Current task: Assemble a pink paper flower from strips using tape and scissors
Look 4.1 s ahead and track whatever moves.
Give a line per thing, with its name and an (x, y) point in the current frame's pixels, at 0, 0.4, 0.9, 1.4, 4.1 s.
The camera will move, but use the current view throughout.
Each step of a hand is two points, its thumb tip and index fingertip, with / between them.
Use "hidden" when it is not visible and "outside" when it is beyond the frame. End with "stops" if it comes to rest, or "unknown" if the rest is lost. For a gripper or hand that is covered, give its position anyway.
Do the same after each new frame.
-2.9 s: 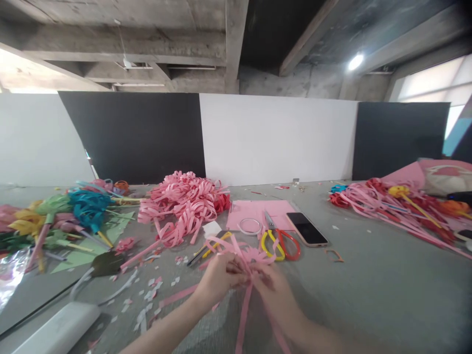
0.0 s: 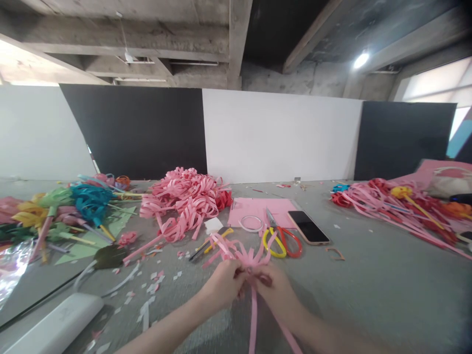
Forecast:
left hand: (245, 276)/(247, 285) (245, 277)/(248, 286) (243, 280)/(245, 286) (240, 271)/(242, 281) (233, 251)/(245, 252)

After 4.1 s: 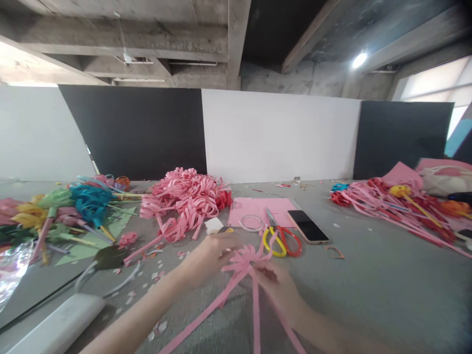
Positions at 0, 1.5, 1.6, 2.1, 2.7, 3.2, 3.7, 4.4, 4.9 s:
right hand: (252, 269)/(249, 272) (256, 268)/(252, 265) (257, 268)/(253, 262) (256, 266)/(254, 259) (256, 266)/(255, 259) (256, 265)/(254, 258) (256, 267)/(254, 259) (255, 267)/(252, 259) (254, 267)/(256, 259)

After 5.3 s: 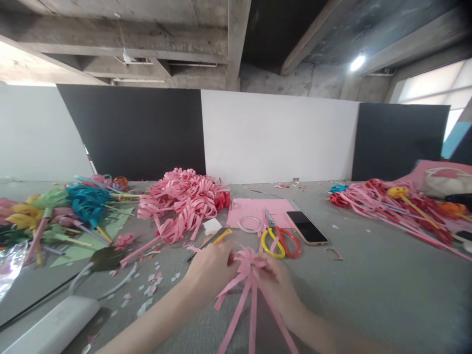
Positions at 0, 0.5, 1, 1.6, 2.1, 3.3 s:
left hand: (231, 259)/(232, 264) (246, 266)/(249, 267) (244, 271)/(244, 257) (233, 245)/(231, 240) (236, 261)/(241, 261) (235, 267)/(250, 238)
right hand: (253, 267)/(252, 261) (251, 270)/(250, 259) (249, 275)/(250, 257) (251, 272)/(254, 253) (252, 271)/(256, 254) (262, 259)/(257, 241)

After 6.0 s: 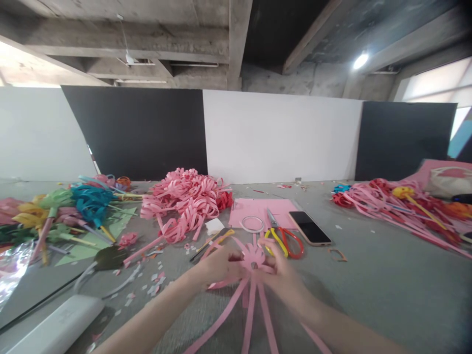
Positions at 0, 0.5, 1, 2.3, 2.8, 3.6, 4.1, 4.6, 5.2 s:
pink paper strip flower: (254, 265) (255, 266) (256, 265) (252, 270) (225, 240) (249, 289) (251, 294) (252, 293) (261, 294)
left hand: (250, 275)/(240, 273) (252, 271)/(242, 271) (252, 267)/(248, 265) (251, 265)/(244, 244) (223, 234)/(218, 221) (265, 325)/(270, 293) unknown
right hand: (253, 270)/(258, 243) (255, 271)/(259, 240) (257, 272)/(261, 242) (256, 264)/(261, 243) (267, 247)/(267, 235) (294, 217)/(293, 214) (265, 296)/(253, 297) (273, 285)/(267, 288) (308, 280)/(300, 286)

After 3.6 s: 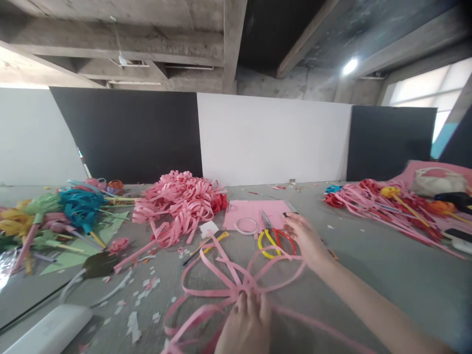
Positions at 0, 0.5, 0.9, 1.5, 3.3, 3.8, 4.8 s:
pink paper strip flower: (243, 292) (244, 297) (245, 295) (255, 296) (255, 293) (256, 294) (260, 304)
right hand: (286, 219)/(285, 216) (257, 298)/(245, 300) (265, 287)/(260, 290) (299, 280)/(292, 287) (273, 310)/(259, 302) (273, 310)/(262, 304) (268, 309)/(263, 306)

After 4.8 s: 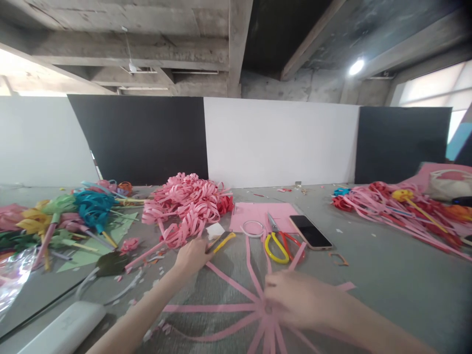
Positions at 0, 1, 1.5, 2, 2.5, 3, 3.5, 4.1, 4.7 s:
yellow craft knife and pens: (219, 244) (201, 221) (206, 222) (211, 224) (212, 226) (218, 231) (224, 228) (228, 230) (220, 227)
small pink paper disc: hidden (212, 248) (212, 248) (217, 252) (218, 251) (226, 251) stops
left hand: (210, 252)/(206, 253) (200, 233)/(198, 232) (204, 234)/(202, 233) (207, 236)/(206, 235) (207, 236)/(206, 236) (212, 240)/(211, 240) (220, 238)/(223, 236) (224, 239)/(228, 240) (217, 235)/(219, 238)
right hand: (277, 313)/(272, 309) (210, 245)/(212, 240) (211, 249)/(211, 244) (215, 250)/(215, 245) (214, 253)/(216, 250) (223, 243)/(223, 239) (232, 235)/(231, 233) (229, 238)/(228, 238) (230, 249)/(226, 247)

